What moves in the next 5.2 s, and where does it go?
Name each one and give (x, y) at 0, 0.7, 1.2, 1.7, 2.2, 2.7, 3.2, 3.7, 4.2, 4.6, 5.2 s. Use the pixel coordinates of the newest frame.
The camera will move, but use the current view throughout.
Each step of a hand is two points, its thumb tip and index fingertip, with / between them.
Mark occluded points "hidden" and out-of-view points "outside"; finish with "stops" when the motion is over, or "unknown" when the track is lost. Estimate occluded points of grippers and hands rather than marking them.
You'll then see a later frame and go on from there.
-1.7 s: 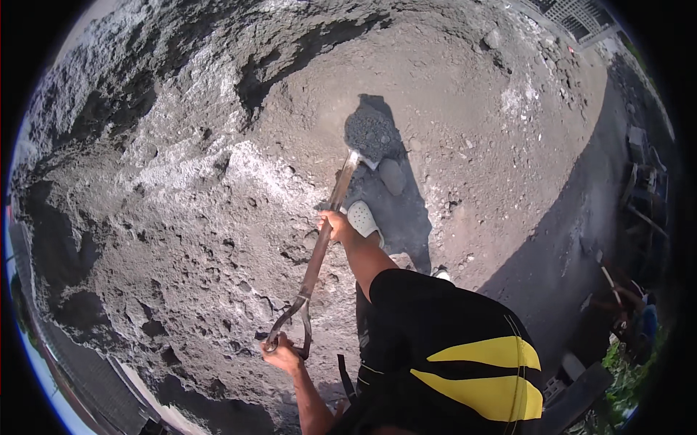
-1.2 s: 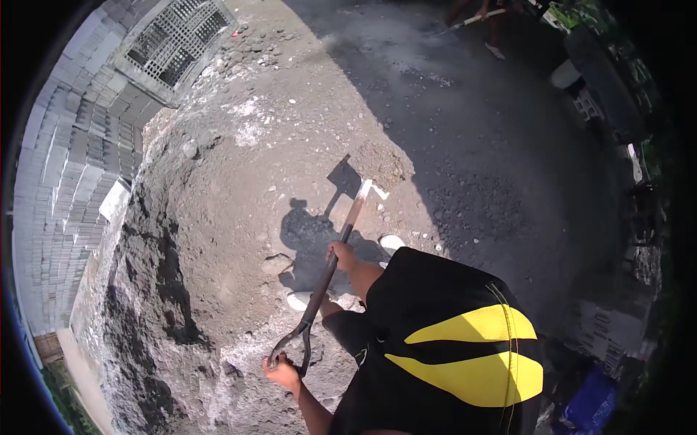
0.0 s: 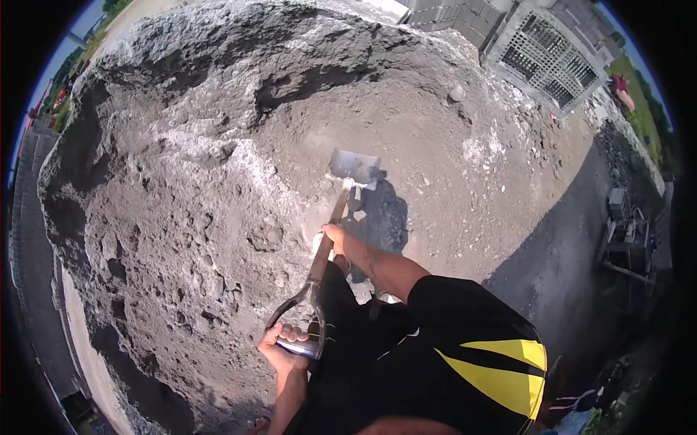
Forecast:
D-handle metal shovel: (334, 220) (328, 99) (328, 119) (345, 159) (319, 170) (309, 169) (309, 175) (414, 252) (481, 395) (385, 293) (282, 214)
left hand: (275, 325)/(278, 336) (312, 118)/(315, 119) (321, 145)/(322, 146) (343, 218)/(346, 216) (282, 216)/(283, 217) (246, 225)/(242, 228) (218, 210)/(215, 213) (301, 183)/(299, 179) outside/(496, 428) (355, 350)/(350, 315) (262, 275)/(256, 266)
right hand: (321, 227)/(322, 228) (315, 116)/(321, 126) (324, 140)/(329, 147) (345, 217)/(353, 208) (358, 220)/(362, 211) (311, 166)/(313, 177) (303, 177)/(303, 179) (405, 235)/(403, 235) (478, 373)/(473, 367) (372, 269)/(370, 270) (279, 234)/(284, 237)

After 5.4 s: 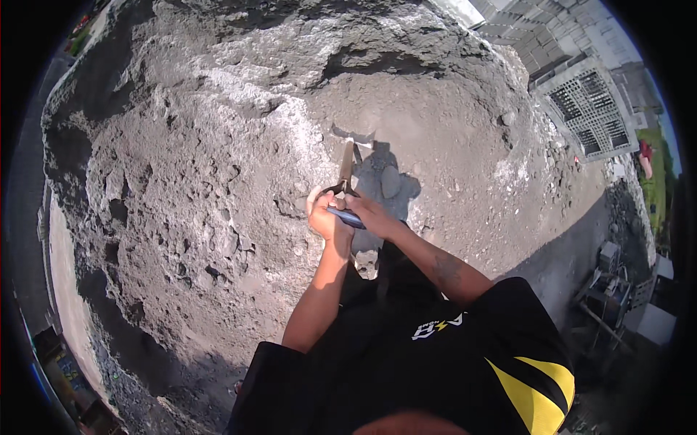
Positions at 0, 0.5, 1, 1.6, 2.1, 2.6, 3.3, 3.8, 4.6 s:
D-handle metal shovel: (345, 171) (332, 119) (331, 145) (336, 168) (339, 195) (357, 246) (458, 407) (428, 331) (379, 177)
left hand: (329, 195)/(318, 185) (304, 136)/(304, 130) (306, 183)/(310, 184) (294, 235)/(293, 239) (277, 285)/(276, 287) (239, 292)/(236, 294) (461, 430)/(475, 421) (439, 364)/(445, 345) (359, 195)/(358, 192)
right hand: (347, 202)/(344, 199) (299, 140)/(303, 137) (359, 150)/(359, 157) (331, 169)/(332, 172) (332, 194)/(332, 197) (343, 240)/(343, 242) (457, 395)/(455, 394) (417, 299)/(415, 299) (362, 207)/(362, 197)

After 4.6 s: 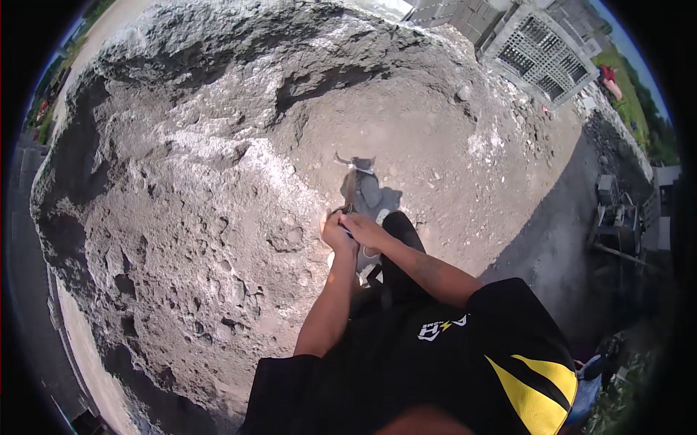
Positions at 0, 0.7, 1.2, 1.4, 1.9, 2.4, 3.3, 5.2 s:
D-handle metal shovel: (351, 189) (338, 164) (344, 186) (344, 191) (340, 212) (375, 260) (499, 328) (388, 276)
left hand: (337, 211)/(335, 210) (311, 194)/(312, 193) (301, 251)/(301, 257) (298, 257)/(301, 263) (270, 293)/(270, 295) (258, 282)/(253, 285) (510, 340)/(521, 328) (364, 372)/(363, 373)
right hand: (342, 222)/(341, 213) (316, 195)/(318, 196) (345, 192)/(352, 195) (338, 198)/(340, 200) (329, 215)/(329, 218) (359, 251)/(357, 253) (484, 303)/(482, 303) (383, 272)/(386, 275)

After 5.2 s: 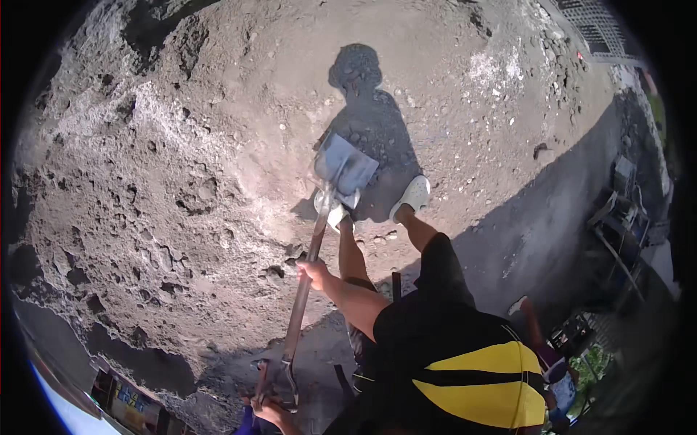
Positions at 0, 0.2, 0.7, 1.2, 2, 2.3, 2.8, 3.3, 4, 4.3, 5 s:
D-handle metal shovel: (311, 259) (312, 226) (370, 170) (447, 284) (309, 226) (407, 181) (465, 238) (406, 252) (470, 191) (505, 264) (472, 226)
left hand: (269, 383)/(268, 383) (247, 329)/(247, 333) (279, 257)/(275, 261) (387, 309)/(389, 303) (208, 336)/(207, 339) (338, 237)/(332, 240) (410, 284)/(408, 283) (290, 317)/(282, 319) (433, 201)/(430, 202) (495, 291)/(505, 288) (412, 383)/(397, 376)
right hand: (307, 250)/(311, 253) (304, 222)/(309, 223) (370, 149)/(372, 153) (468, 267)/(466, 273) (289, 236)/(295, 236) (410, 159)/(410, 162) (471, 218)/(471, 221) (396, 239)/(395, 241) (468, 175)/(465, 176) (498, 247)/(497, 250) (412, 196)/(410, 199)

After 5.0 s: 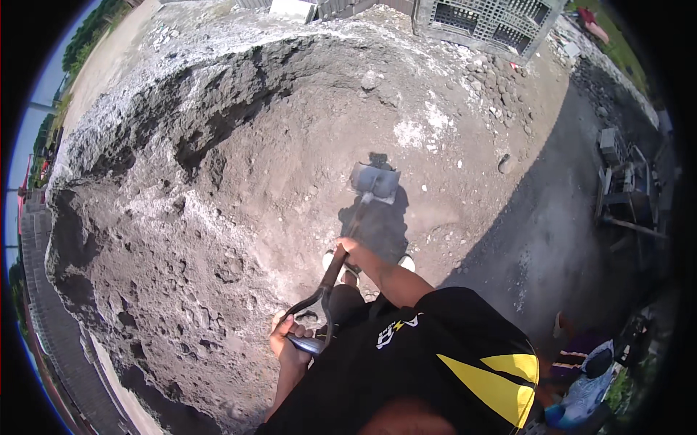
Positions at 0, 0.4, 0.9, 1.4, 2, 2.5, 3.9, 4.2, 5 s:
D-handle metal shovel: (348, 239) (312, 179) (292, 166) (296, 176) (299, 183) (276, 208) (201, 309) (162, 275) (150, 260)
left hand: (291, 318)/(284, 315) (292, 206)/(288, 207) (254, 188)/(257, 190) (255, 234)/(256, 235) (245, 231)/(243, 234) (207, 270)/(205, 271) (196, 381)/(190, 377) (165, 302)/(163, 302) (156, 281)/(156, 278)
right hand: (331, 242)/(331, 245) (316, 200)/(318, 209) (278, 179)/(280, 191) (326, 170)/(334, 180) (303, 191)/(305, 192) (284, 204)/(286, 206) (216, 295)/(219, 295) (173, 283)/(182, 282) (150, 287)/(153, 281)

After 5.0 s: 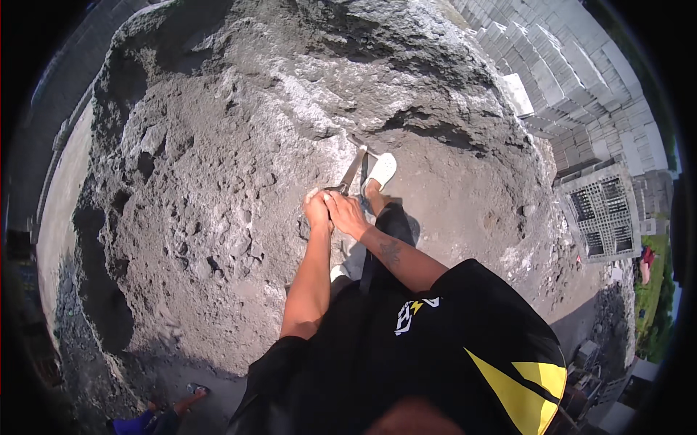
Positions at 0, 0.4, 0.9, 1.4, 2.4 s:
D-handle metal shovel: (351, 174) (350, 182) (375, 225) (368, 219) (343, 218)
left hand: (322, 193)/(319, 187) (319, 217)/(313, 207) (363, 268)/(363, 268) (333, 258)/(332, 258) (276, 285)/(272, 286)
right hand: (329, 199)/(331, 194) (389, 281)/(392, 278) (415, 320)/(416, 317) (425, 321)/(426, 320) (333, 214)/(334, 216)

